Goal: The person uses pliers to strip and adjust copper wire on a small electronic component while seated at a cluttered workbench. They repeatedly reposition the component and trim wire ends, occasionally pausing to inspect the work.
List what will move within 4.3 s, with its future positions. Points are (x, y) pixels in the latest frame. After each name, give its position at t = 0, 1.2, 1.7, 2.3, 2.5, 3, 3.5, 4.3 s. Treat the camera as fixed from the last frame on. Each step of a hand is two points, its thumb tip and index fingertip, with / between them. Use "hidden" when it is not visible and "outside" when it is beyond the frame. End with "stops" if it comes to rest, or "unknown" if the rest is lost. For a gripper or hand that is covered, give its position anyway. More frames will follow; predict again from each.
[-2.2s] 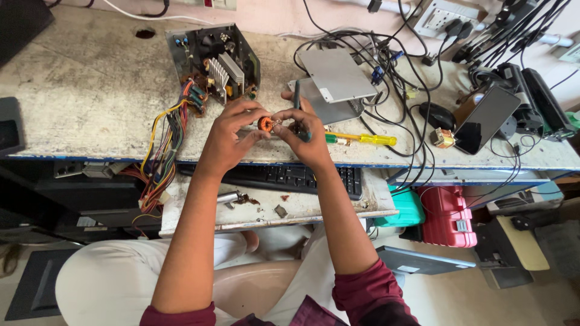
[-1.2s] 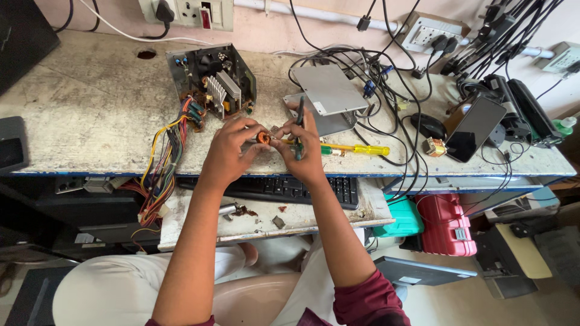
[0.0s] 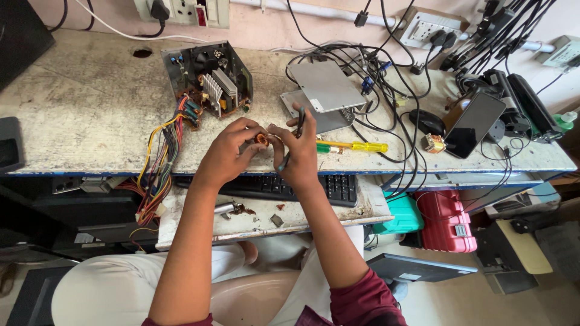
left hand: (264, 149)/(264, 132) (261, 151)/(261, 129) (264, 151)/(267, 132) (260, 141)/(261, 128) (257, 140)/(260, 126) (268, 156)/(263, 130) (266, 152)/(261, 127) (255, 133)/(257, 128)

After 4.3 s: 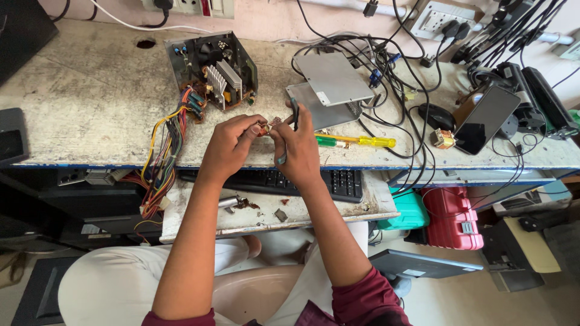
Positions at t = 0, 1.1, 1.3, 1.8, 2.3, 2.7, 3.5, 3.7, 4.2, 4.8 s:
copper wire toroid coil: (263, 129) (262, 132) (259, 131) (263, 136) (265, 135) (253, 120) (267, 130) (270, 134) stops
teal-handled cutting pliers: (290, 132) (293, 136) (294, 134) (294, 136) (297, 131) (304, 130) (305, 132) (305, 131) (301, 132) (300, 131)
left hand: (261, 126)/(264, 121) (266, 150)/(265, 121) (266, 147)/(262, 122) (268, 150)/(266, 122) (264, 146)/(272, 121) (259, 130)/(260, 111) (266, 133)/(272, 127) (267, 134)/(270, 133) (266, 144)/(270, 127) (263, 139)/(263, 128)
right hand: (273, 131)/(275, 126) (273, 136)/(274, 127) (270, 137)/(273, 122) (256, 151)/(271, 125) (277, 131)/(276, 129) (289, 126)/(287, 110) (275, 140)/(277, 125) (277, 138)/(281, 127) (274, 141)/(279, 125) (275, 143)/(278, 125)

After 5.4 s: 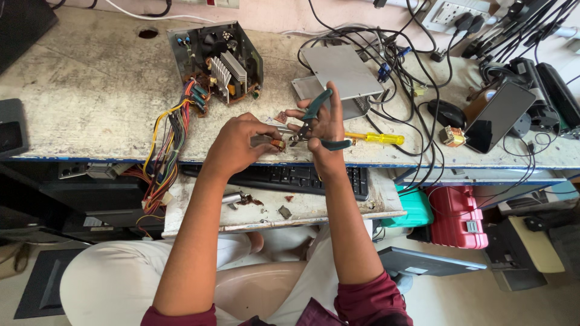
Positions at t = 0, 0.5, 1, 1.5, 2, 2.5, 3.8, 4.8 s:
teal-handled cutting pliers: (313, 127) (304, 129) (301, 129) (299, 124) (312, 129) (304, 123) (309, 140) (320, 135)
right hand: (310, 141)/(333, 83) (302, 135)/(331, 91) (295, 131)/(325, 87) (300, 118)/(298, 90) (313, 111)/(308, 102) (305, 113)/(307, 91) (335, 121)/(301, 110) (337, 139)/(320, 102)

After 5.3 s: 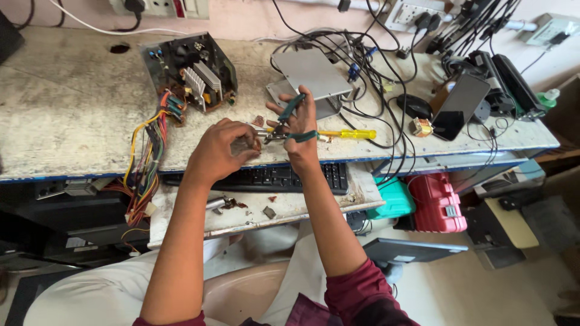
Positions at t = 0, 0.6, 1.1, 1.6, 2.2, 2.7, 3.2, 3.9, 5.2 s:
copper wire toroid coil: (256, 145) (255, 144) (253, 144) (253, 140) (245, 129) (242, 127) (243, 130) (249, 130) (242, 131)
teal-handled cutting pliers: (286, 125) (291, 127) (289, 125) (280, 119) (270, 124) (269, 124) (271, 124) (268, 121) (266, 125)
left hand: (256, 157)/(250, 144) (255, 156)/(258, 129) (261, 164)/(257, 129) (251, 145)/(252, 135) (234, 128)/(236, 126) stops
right hand: (289, 145)/(302, 87) (311, 125)/(298, 83) (296, 136)/(291, 89) (278, 116)/(278, 84) (244, 138)/(245, 120) (242, 140)/(242, 119) (242, 143)/(244, 120) (252, 131)/(250, 132) (247, 139)/(246, 135)

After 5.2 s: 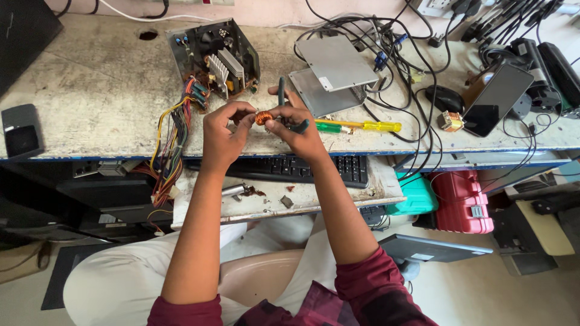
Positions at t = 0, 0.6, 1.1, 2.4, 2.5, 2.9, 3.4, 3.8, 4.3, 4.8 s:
copper wire toroid coil: (263, 118) (268, 119) (278, 116) (267, 123) (267, 118) (267, 112) (265, 114) (277, 109) stops
teal-handled cutting pliers: (287, 112) (294, 113) (299, 112) (287, 113) (288, 109) (288, 108) (290, 108) (297, 105) stops
left hand: (255, 116)/(253, 112) (267, 125)/(261, 106) (277, 125)/(271, 107) (255, 128)/(250, 123) (253, 126)/(247, 121) (254, 117)/(255, 112) (262, 124)/(258, 127) (247, 120)/(246, 116) (301, 169)/(305, 165) (324, 147)/(327, 141)
right hand: (268, 126)/(267, 122) (273, 123)/(276, 120) (282, 122)/(282, 123) (275, 121)/(275, 127) (274, 118)/(272, 125) (271, 115)/(275, 120) (270, 116)/(275, 119) (283, 109)/(283, 118) stops

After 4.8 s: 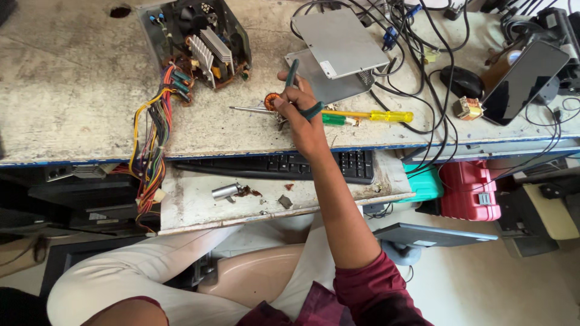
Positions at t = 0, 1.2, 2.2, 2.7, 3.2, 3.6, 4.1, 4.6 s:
copper wire toroid coil: (273, 101) (270, 111) (268, 110) (263, 111) (262, 148) (239, 123) (243, 129) (252, 123)
teal-handled cutting pliers: (295, 95) (290, 108) (289, 105) (290, 105) (291, 103) (282, 110) (280, 113) (289, 109)
left hand: (330, 167)/(334, 163) (268, 132)/(274, 99) (274, 133)/(274, 95) (259, 108)/(265, 99) (264, 122)/(263, 129) (235, 94)/(243, 101) (239, 100)/(248, 105) (246, 103)/(250, 106)
right hand: (279, 103)/(282, 111) (277, 113)/(279, 119) (277, 109)/(275, 114) (270, 112)/(271, 116) (276, 107)/(272, 110) (254, 127)/(261, 112) (251, 139)/(253, 118) (264, 120)/(266, 114)

